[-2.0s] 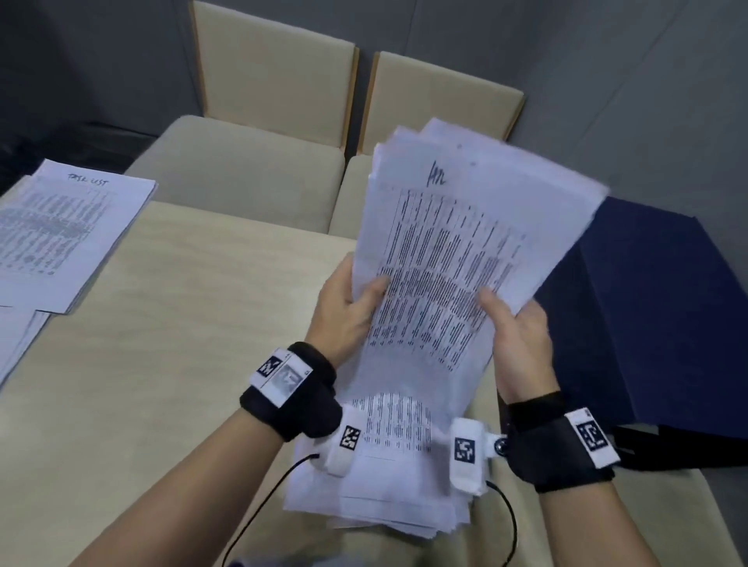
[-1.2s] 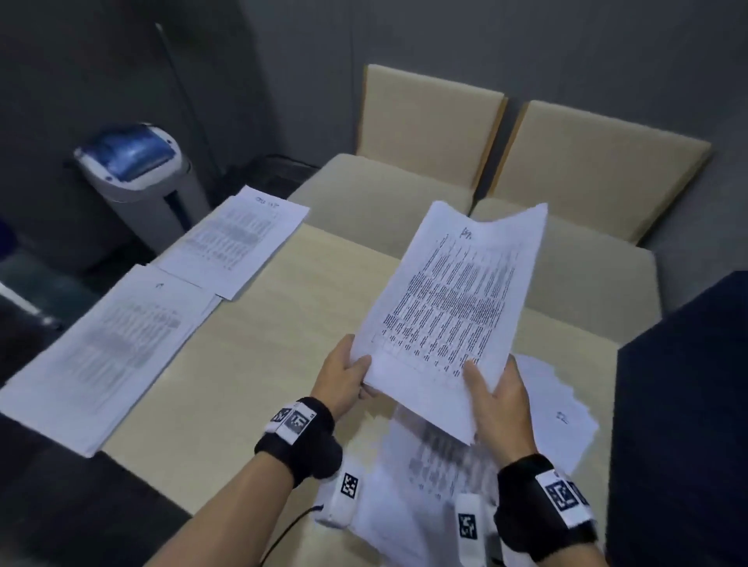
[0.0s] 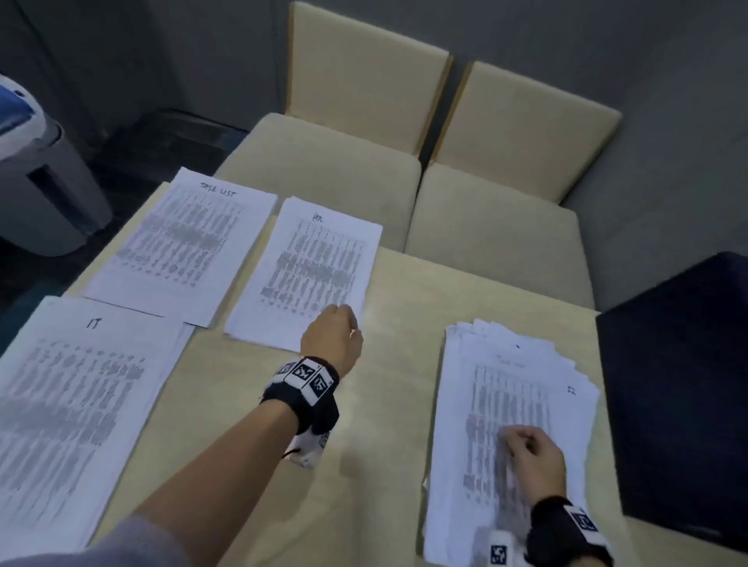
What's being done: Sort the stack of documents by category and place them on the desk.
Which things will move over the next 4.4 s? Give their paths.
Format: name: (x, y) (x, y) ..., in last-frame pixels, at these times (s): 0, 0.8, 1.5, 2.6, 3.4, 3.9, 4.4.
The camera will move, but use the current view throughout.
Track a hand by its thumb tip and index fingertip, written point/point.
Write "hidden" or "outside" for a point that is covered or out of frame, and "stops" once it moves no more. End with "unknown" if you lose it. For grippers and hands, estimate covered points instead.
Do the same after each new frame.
printed sheet faintly marked Task list: (505, 435) (651, 492) (709, 536) outside hidden hidden (192, 240)
left hand: (356, 328)/(352, 325) (466, 409)/(462, 410) (468, 417)/(498, 418) (564, 354)/(543, 329) unknown
right hand: (506, 434)/(506, 437) (586, 443)/(604, 472) (586, 450)/(587, 430) (697, 387)/(701, 368) unknown

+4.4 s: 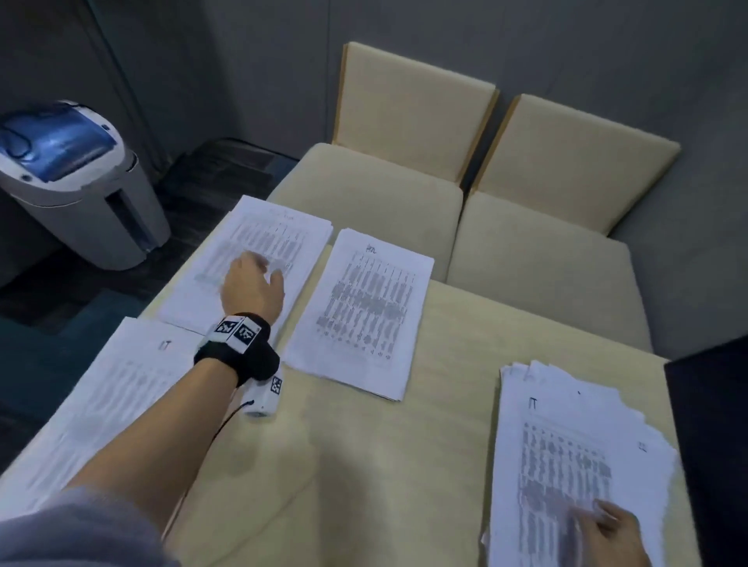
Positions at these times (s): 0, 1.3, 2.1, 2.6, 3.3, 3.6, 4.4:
bunch of printed sheets marked IT: (563, 491) (616, 547) (624, 533) (603, 527) (611, 541) (614, 553) (597, 528)

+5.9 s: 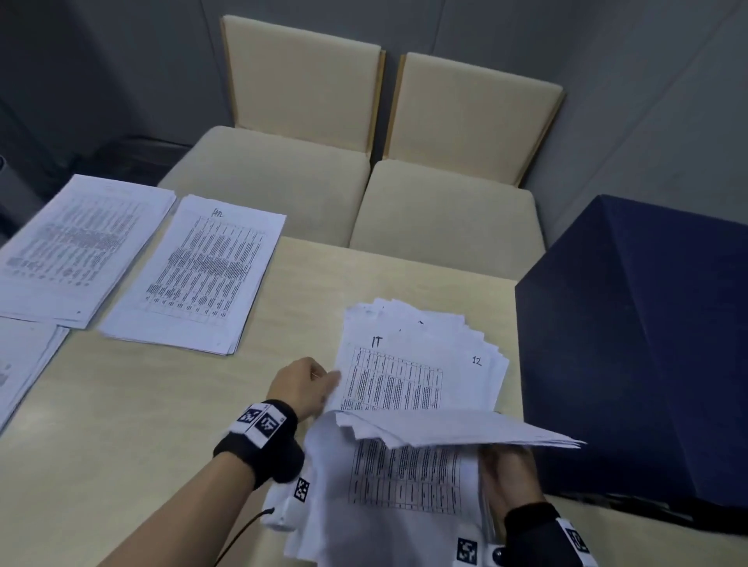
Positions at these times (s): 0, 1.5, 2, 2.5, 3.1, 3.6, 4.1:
bunch of printed sheets marked IT: (415, 447) (466, 321) (441, 315) (377, 329) hidden hidden (26, 360)
left hand: (334, 374)/(326, 384) (393, 314)/(397, 290) (372, 345)/(372, 340) (288, 364)/(285, 343) unknown
right hand: (489, 443)/(477, 426) (519, 327)/(527, 323) (471, 369)/(476, 353) (394, 378)/(412, 370) unknown

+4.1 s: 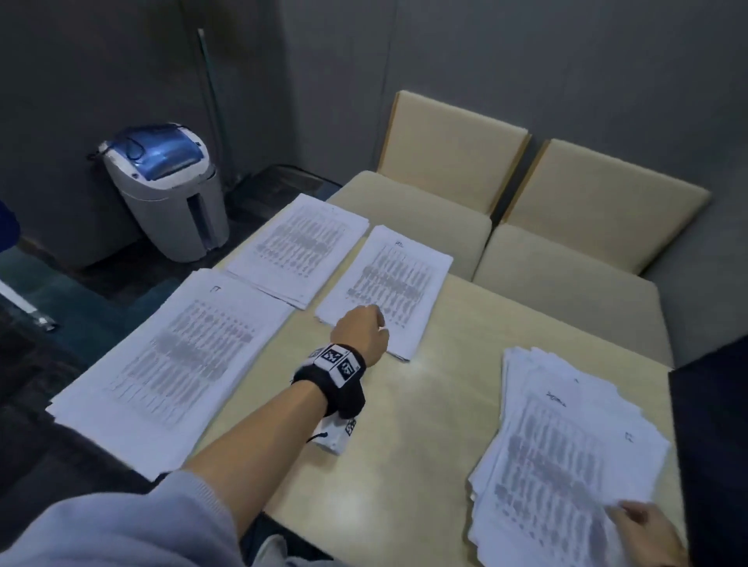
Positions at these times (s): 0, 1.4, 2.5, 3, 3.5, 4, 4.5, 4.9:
bunch of printed sheets marked ADMIN 12: (555, 485) (611, 475) (595, 521) (573, 499) (583, 503) (561, 499) (580, 499) (694, 384)

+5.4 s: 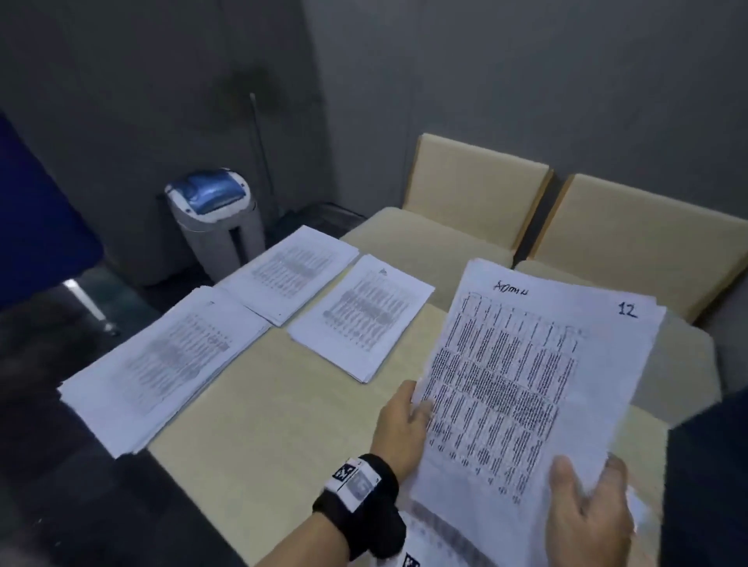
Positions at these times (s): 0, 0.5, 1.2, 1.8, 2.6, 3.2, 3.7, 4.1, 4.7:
bunch of printed sheets marked ADMIN 12: (514, 392) (272, 403) (242, 411) stops
bunch of printed sheets marked TASK LIST: (450, 544) (450, 544) (450, 544) (516, 511) (579, 506) (547, 533) (542, 537) outside (540, 534)
left hand: (426, 396)/(417, 373) (199, 400)/(205, 387) (319, 374)/(321, 352) (461, 451)/(443, 447) (462, 412)/(439, 433) (438, 441)/(431, 438) (459, 442)/(464, 452) (445, 451)/(429, 453) (449, 468)/(456, 451)
right hand: (564, 458)/(572, 440) (278, 523)/(298, 543) (480, 542)/(488, 559) (553, 532)/(584, 540) (594, 552)/(602, 531) (575, 550)/(599, 529) (575, 549)/(574, 537) (609, 544)/(602, 530) (583, 550)/(579, 531)

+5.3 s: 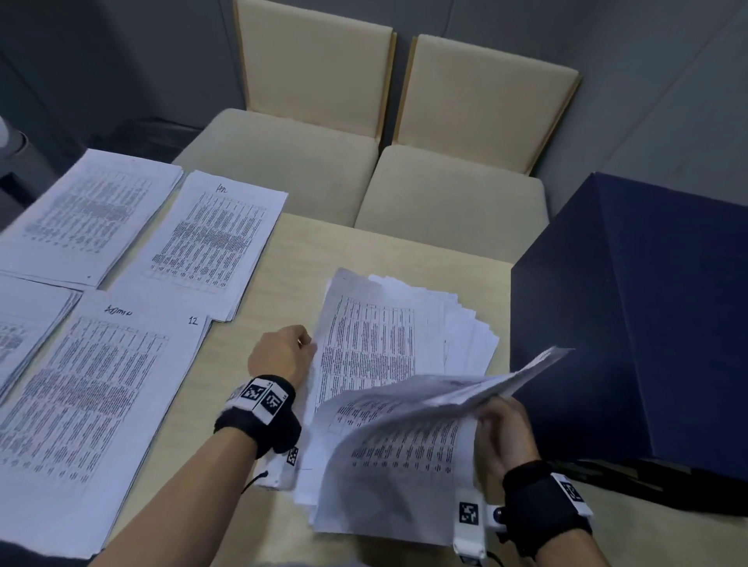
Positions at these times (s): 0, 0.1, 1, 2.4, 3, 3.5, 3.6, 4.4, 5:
bunch of printed sheets marked TASK LIST: (403, 433) (407, 419) (419, 254) hidden (86, 216) stops
bunch of printed sheets with faint pencil label: (374, 341) (374, 341) (374, 341) (374, 341) (374, 341) (374, 341) (374, 410) (375, 390) (371, 415)
left hand: (311, 342)/(308, 348) (301, 346)/(307, 327) (329, 319)/(331, 311) unknown
right hand: (477, 412)/(482, 400) (476, 398)/(487, 397) (418, 325)/(426, 318) unknown

